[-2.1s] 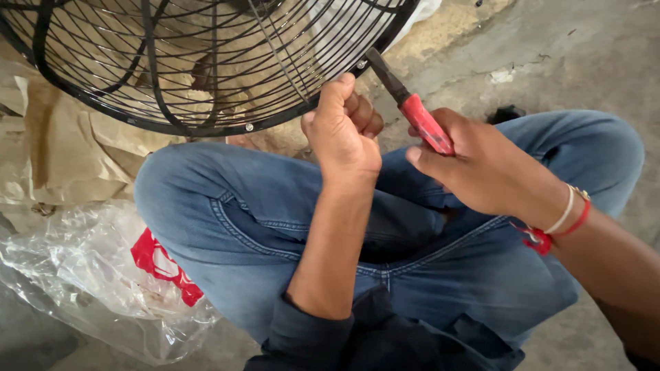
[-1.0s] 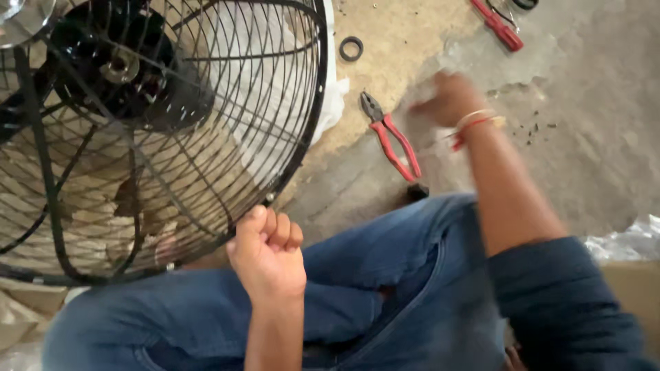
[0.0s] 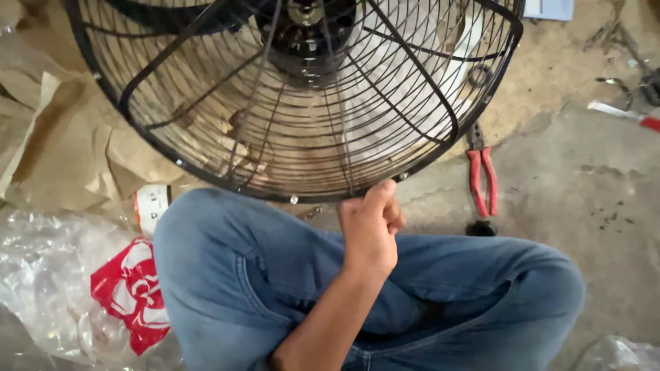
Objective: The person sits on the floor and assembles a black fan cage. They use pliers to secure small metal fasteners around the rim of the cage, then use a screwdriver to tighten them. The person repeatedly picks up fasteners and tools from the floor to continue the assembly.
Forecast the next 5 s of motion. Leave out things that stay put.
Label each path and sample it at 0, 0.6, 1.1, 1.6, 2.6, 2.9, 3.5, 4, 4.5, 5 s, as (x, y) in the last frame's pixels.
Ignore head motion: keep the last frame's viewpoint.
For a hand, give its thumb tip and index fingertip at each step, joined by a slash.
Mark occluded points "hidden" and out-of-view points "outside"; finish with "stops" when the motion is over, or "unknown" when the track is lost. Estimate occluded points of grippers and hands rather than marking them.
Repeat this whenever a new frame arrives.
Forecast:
black wire fan cage with motor and blades: (299, 57) (276, 92) (276, 99) (281, 103) (277, 112) (283, 109) (273, 108) (274, 119) (288, 128) (298, 118)
red screwdriver: (639, 120) (527, 162) (499, 155) (478, 145) (453, 148) (465, 128) (456, 133) (432, 131) (386, 137) (398, 128)
left hand: (388, 184)/(381, 213) (378, 194)/(371, 201) (377, 193)/(371, 210) (379, 194)/(368, 214) (373, 191)/(364, 214) (386, 188)/(393, 199) (375, 186)/(383, 196) (378, 184)/(381, 197) (379, 189)/(378, 204) (381, 190)/(382, 202)
right hand: (538, 128)/(539, 125) (506, 153)/(505, 146) (476, 162)/(476, 155) (467, 176)/(468, 169) (467, 208)/(471, 201) (466, 208)/(470, 204) (478, 206)/(482, 204) (477, 211)/(481, 211) (522, 217)/(523, 218) (556, 237)/(557, 241)

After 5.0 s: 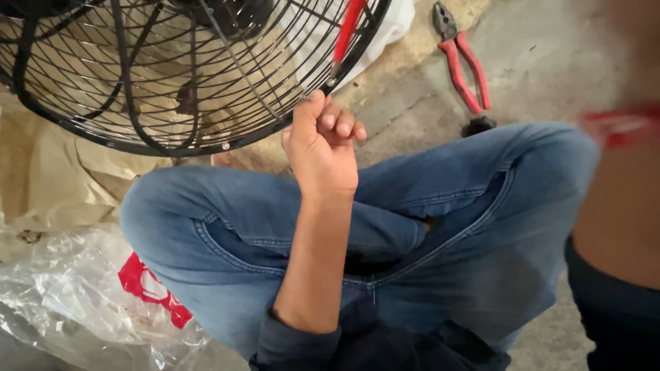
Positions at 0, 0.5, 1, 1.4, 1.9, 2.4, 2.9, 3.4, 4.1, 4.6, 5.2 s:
black wire fan cage with motor and blades: (191, 41) outside outside outside outside outside outside outside outside outside outside
red screwdriver: (349, 29) (545, 35) (523, 54) stops
left hand: (316, 94)/(322, 107) (308, 98)/(318, 110) (290, 93)/(305, 102) (290, 92)/(313, 100) (282, 112)/(313, 111) (345, 100)/(362, 124) (366, 101)/(377, 71) (353, 97)/(372, 69) (352, 96)/(372, 70) (359, 92)/(374, 70) (359, 93)/(374, 71)
right hand: (546, 83)/(550, 88) (583, 67)/(578, 73) (634, 74)/(639, 64) outside outside (405, 0)/(397, 6) (349, 77)/(342, 77) (354, 78)/(345, 76) (344, 80)/(336, 79) (346, 77)/(342, 78) (351, 69)/(340, 71)

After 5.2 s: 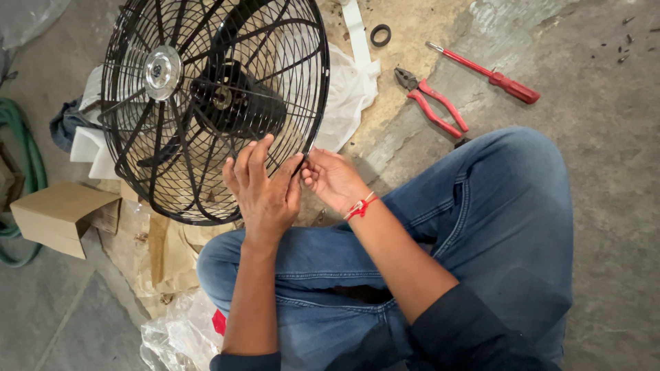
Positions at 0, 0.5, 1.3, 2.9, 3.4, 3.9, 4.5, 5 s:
black wire fan cage with motor and blades: (217, 101) (212, 100) (212, 97) (182, 67) (130, 96) (137, 160) (159, 124) (174, 113)
left hand: (296, 173)/(297, 157) (294, 175)/(297, 157) (296, 172)/(297, 154) (272, 145)/(270, 115) (264, 139)/(263, 109) (259, 166)/(254, 139) (261, 211)/(264, 187) (301, 206)/(290, 194)
right hand: (312, 150)/(306, 154) (309, 152)/(304, 154) (307, 150)/(300, 159) (323, 100)/(320, 112) (314, 66)/(309, 80) (340, 67)/(330, 79) (300, 172)/(296, 184) (310, 98)/(315, 108)

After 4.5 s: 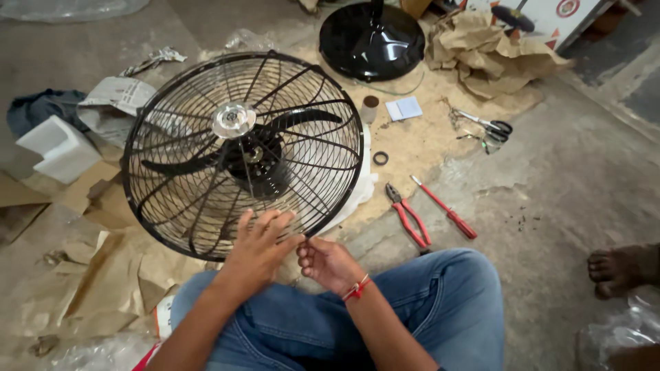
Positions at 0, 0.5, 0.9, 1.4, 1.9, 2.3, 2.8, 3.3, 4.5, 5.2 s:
black wire fan cage with motor and blades: (244, 155) (245, 152) (239, 162) (240, 166) (235, 172) (232, 173) (234, 173) (229, 177) stops
red-handled pliers: (405, 214) (405, 214) (405, 214) (405, 214) (388, 207) (383, 201) (340, 224) (326, 219) (340, 221) (346, 220)
left hand: (280, 254)/(298, 235) (321, 261)/(316, 249) (330, 215)/(333, 218) (332, 216)/(337, 225) (326, 216)/(327, 222) (325, 215)/(325, 219) (323, 213)/(332, 209) (318, 214)/(323, 206) (322, 214)/(322, 208) (323, 212)/(325, 217)
right hand: (311, 238)/(303, 246) (345, 189)/(343, 197) (340, 198)/(351, 208) (339, 201)/(348, 210) (397, 215)/(415, 203) (413, 217)/(413, 215) (380, 235)/(377, 240) (364, 232)/(377, 236) (362, 238)/(373, 240) (365, 254)/(383, 244)

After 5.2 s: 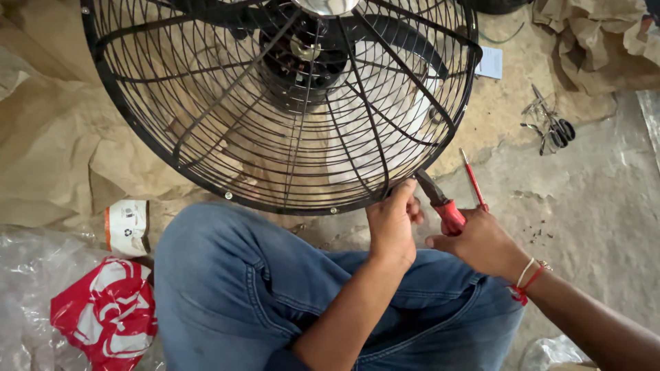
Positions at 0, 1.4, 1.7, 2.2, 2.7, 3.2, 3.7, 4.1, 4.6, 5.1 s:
black wire fan cage with motor and blades: (287, 70) (288, 65) (290, 63) (345, 65) (381, 70) (326, 68) (303, 68) stops
red-handled pliers: (445, 208) (422, 243) (442, 186) (421, 192) (421, 192) (421, 192) (421, 192) (421, 192) hidden hidden
left hand: (410, 181)/(409, 188) (382, 184)/(376, 212) (378, 187)/(374, 215) (383, 189)/(388, 201) (392, 186)/(399, 198) (391, 198)/(397, 211) (391, 194)/(388, 215) stops
right hand: (430, 245)/(453, 242) (418, 257)/(413, 266) (436, 203)/(452, 204) (487, 212)/(491, 205) (542, 241)/(544, 239) (546, 197)/(541, 195) (416, 188)/(409, 185) (409, 188)/(405, 189) (411, 184)/(406, 178) (411, 191)/(413, 189)

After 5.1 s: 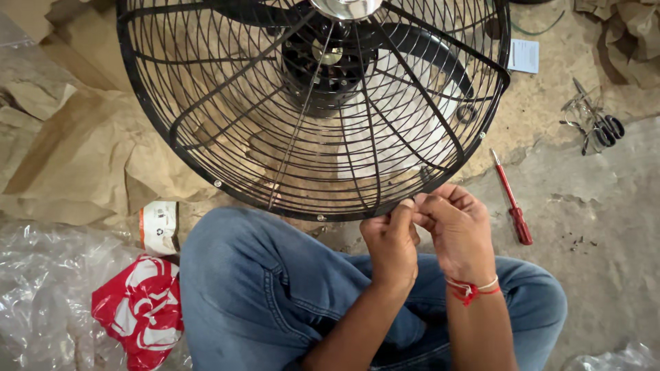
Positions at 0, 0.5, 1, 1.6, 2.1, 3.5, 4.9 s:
black wire fan cage with motor and blades: (316, 72) (320, 72) (322, 74) (322, 75) (321, 77) (324, 80) (395, 61)
small silver screw: (417, 200) hidden hidden (416, 195) (414, 195) hidden (394, 181)
left hand: (408, 202)/(407, 227) (408, 201)/(415, 216) (407, 200)/(409, 221) (409, 201)/(419, 208) (406, 200)/(413, 208) (403, 198)/(411, 207) (378, 217)/(382, 212)
right hand: (430, 197)/(432, 195) (431, 193)/(424, 197) (426, 199)/(427, 204) (433, 192)/(432, 195) (430, 188)/(435, 194) (421, 193)/(428, 193) (578, 272)/(577, 270)

